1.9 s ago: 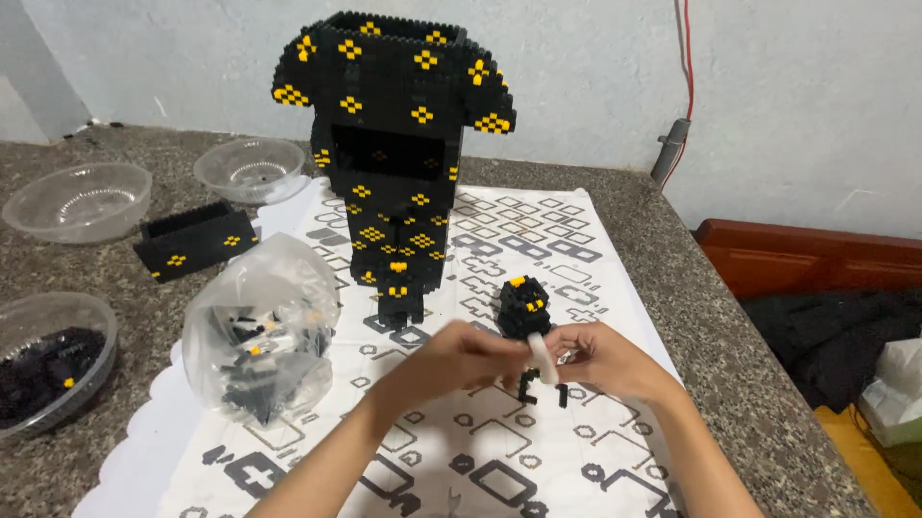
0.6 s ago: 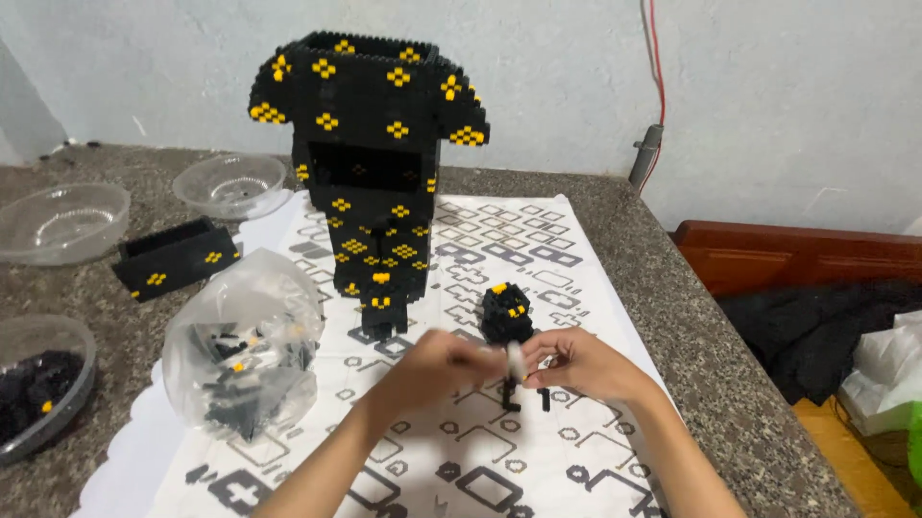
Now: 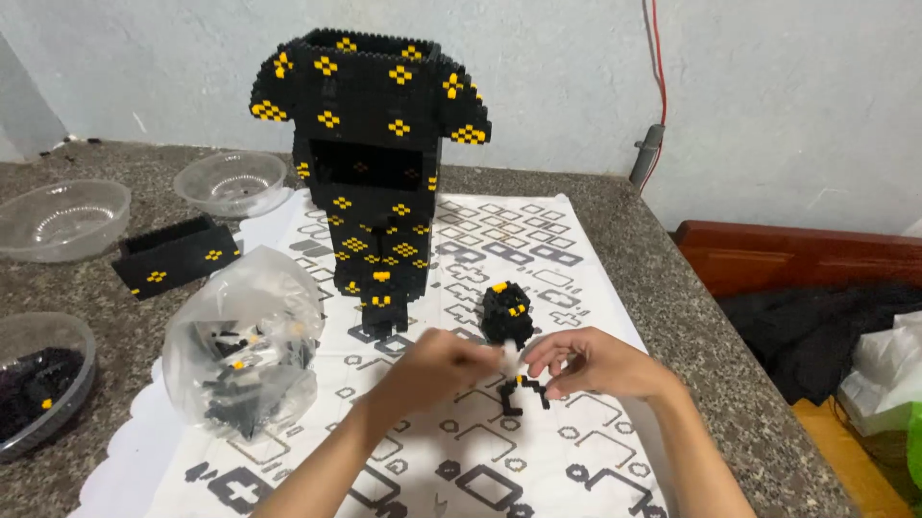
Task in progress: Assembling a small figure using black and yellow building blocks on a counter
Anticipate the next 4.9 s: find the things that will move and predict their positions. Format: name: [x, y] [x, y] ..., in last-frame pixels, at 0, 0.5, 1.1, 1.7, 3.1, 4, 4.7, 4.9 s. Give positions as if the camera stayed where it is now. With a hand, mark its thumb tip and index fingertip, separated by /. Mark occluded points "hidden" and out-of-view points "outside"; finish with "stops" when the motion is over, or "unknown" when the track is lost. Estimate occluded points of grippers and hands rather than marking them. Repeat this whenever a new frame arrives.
small white plastic hammer: [509, 358] [518, 387] [521, 390] [507, 383] [513, 386] [484, 349] hidden hidden
small thin black and yellow block frame: [523, 390] [532, 390] [531, 393] [525, 387] [531, 387] [522, 385] [511, 366] [507, 366]
left hand: [494, 365]/[504, 359] [505, 395]/[510, 384] [508, 395]/[523, 387] [491, 391]/[499, 375] [505, 400]/[511, 385] [473, 350]/[476, 344] [496, 353]/[494, 360] [497, 360]/[496, 359]
right hand: [543, 403]/[527, 373] [541, 402]/[522, 367] [536, 403]/[522, 369] [539, 401]/[522, 368] [541, 399]/[525, 365] [537, 403]/[526, 371] [533, 382]/[521, 347] [530, 381]/[519, 342]

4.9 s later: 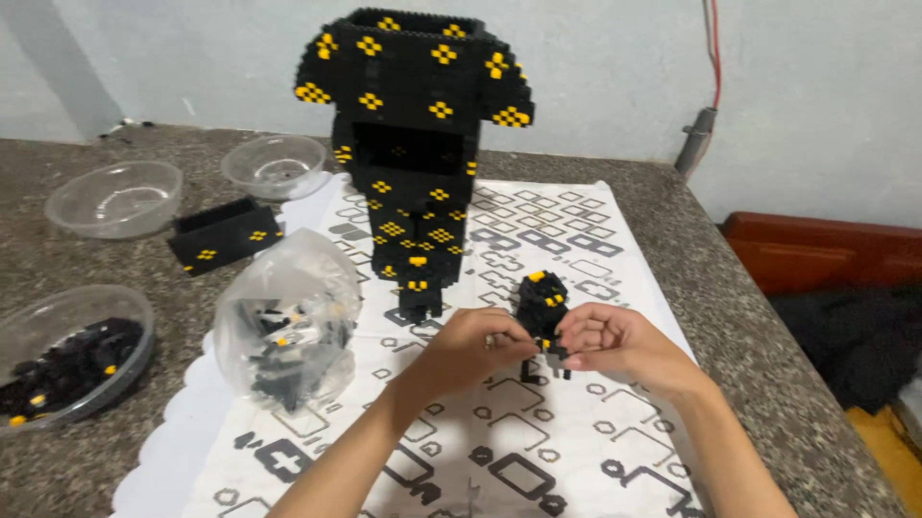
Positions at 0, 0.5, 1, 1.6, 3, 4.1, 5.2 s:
small thin black and yellow block frame: [545, 357] [533, 346] [545, 340] [567, 316] [567, 317] [552, 316] [555, 318]
left hand: [535, 350]/[533, 349] [520, 334]/[518, 334] [317, 302]/[314, 300] [283, 328]/[299, 317] [507, 287]/[519, 284] [521, 305]/[528, 295] [527, 312]/[532, 302]
right hand: [567, 373]/[556, 333] [563, 352]/[545, 331] [569, 347]/[553, 323] [586, 332]/[575, 299] [572, 333]/[556, 301] [564, 329]/[546, 311] [566, 330]/[548, 310]

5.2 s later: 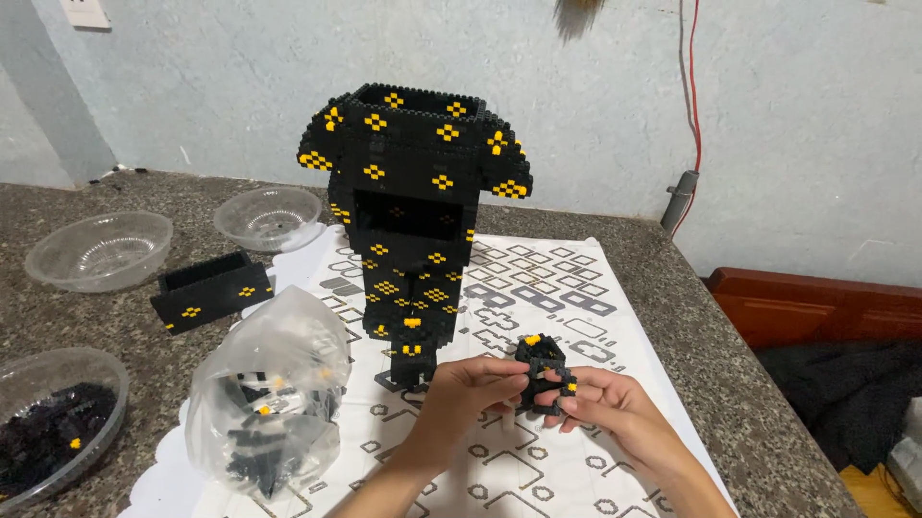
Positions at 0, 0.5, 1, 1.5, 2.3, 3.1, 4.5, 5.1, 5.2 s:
small white plastic hammer: hidden hidden hidden hidden hidden [507, 409] [557, 449] [553, 435] [545, 437]
small thin black and yellow block frame: [550, 387] [550, 388] [550, 390] [552, 396] [552, 400] [564, 452] [555, 455] [547, 456] [551, 442]
left hand: [523, 381]/[527, 369] [521, 381]/[527, 371] [522, 383]/[523, 375] [526, 391]/[529, 371] [530, 394]/[535, 377] [497, 421]/[495, 406] [552, 446]/[554, 457] [546, 441]/[550, 438] [535, 470]/[541, 466]
right hand: [562, 401]/[543, 377] [563, 404]/[544, 380] [563, 411]/[542, 382] [566, 413]/[542, 393] [567, 420]/[544, 395] [570, 443]/[551, 438] [568, 454]/[547, 423] [573, 460]/[551, 419] [570, 462]/[549, 418]

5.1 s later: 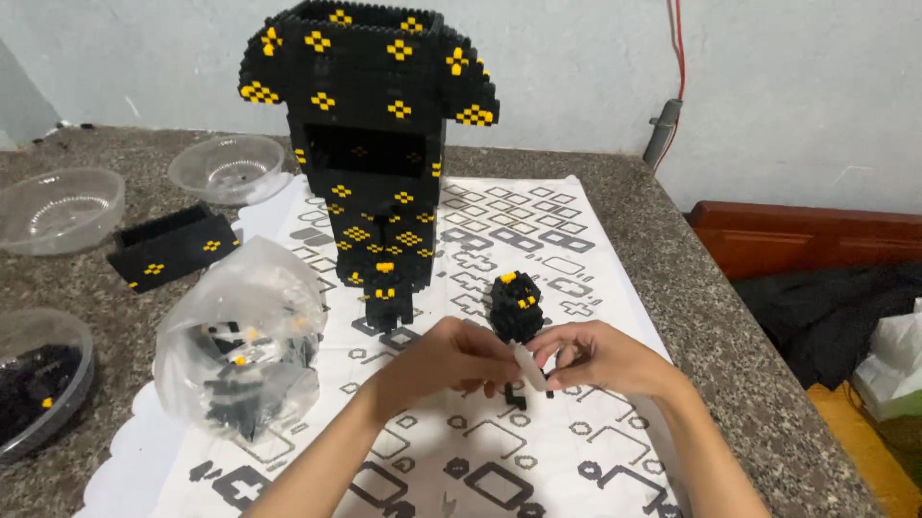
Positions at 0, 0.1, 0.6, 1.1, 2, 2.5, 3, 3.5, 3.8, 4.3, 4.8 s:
small white plastic hammer: [529, 367] [522, 370] [521, 375] [514, 351] [520, 355] [482, 338] hidden hidden hidden hidden hidden
small thin black and yellow block frame: [526, 388] [529, 375] [531, 380] [524, 378] [527, 378] [530, 374] [526, 353] [526, 353] [528, 354] [525, 354] [528, 344]
left hand: [521, 372]/[526, 370] [512, 401]/[518, 396] [512, 380]/[518, 374] [512, 355]/[513, 348] [515, 354]/[513, 355] [480, 346]/[477, 337] [502, 356]/[507, 355] [502, 353]/[506, 353] [505, 359]/[509, 360] [503, 353]/[505, 354] [504, 346]/[508, 348]
right hand: [550, 390]/[529, 354] [548, 392]/[527, 353] [546, 391]/[526, 357] [542, 388]/[526, 357] [545, 386]/[525, 357] [544, 383]/[541, 354] [546, 358]/[540, 329] [555, 356]/[542, 338] [557, 360]/[535, 334] [557, 363]/[530, 329] [557, 346]/[533, 321]

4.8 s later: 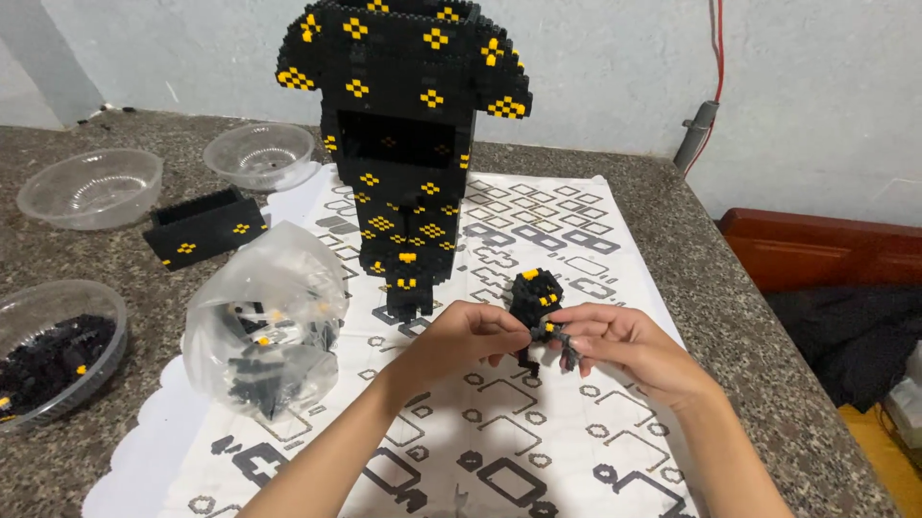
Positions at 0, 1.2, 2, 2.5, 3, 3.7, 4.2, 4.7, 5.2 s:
small thin black and yellow block frame: [549, 341] [550, 333] [551, 328] [560, 314] stops
left hand: [525, 342]/[529, 344] [527, 333]/[538, 319] [525, 328]/[535, 315] [529, 333]/[536, 326] [530, 347]/[538, 331] unknown
right hand: [578, 345]/[554, 319] [573, 347]/[549, 323] [576, 334]/[553, 314] [591, 325]/[571, 301] [587, 328]/[567, 302] [581, 331]/[563, 308] stops

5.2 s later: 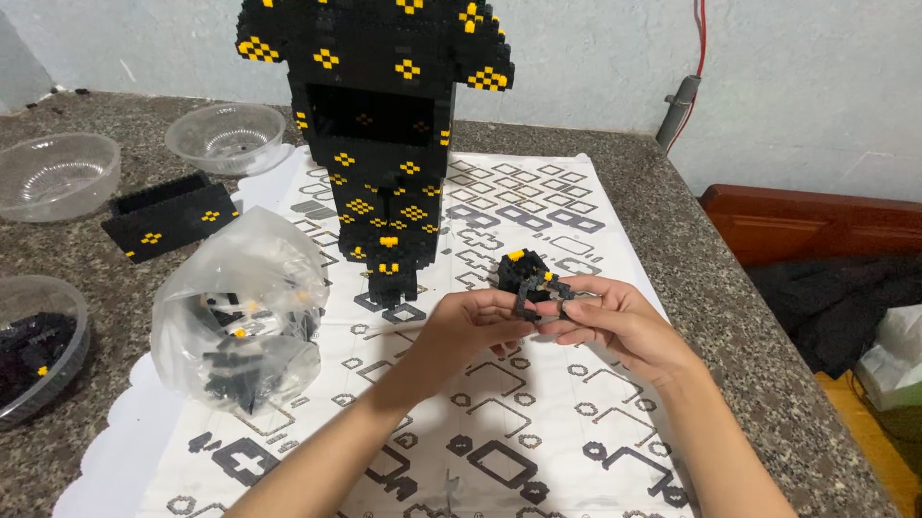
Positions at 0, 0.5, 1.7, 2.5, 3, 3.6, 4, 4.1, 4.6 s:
left hand: [530, 333]/[534, 314] [529, 331]/[532, 313] [529, 315]/[527, 311] [527, 313]/[527, 308] [533, 318]/[532, 309] [534, 320]/[531, 315] [534, 313]/[536, 323] [536, 314]/[536, 326] [526, 323]/[520, 344]

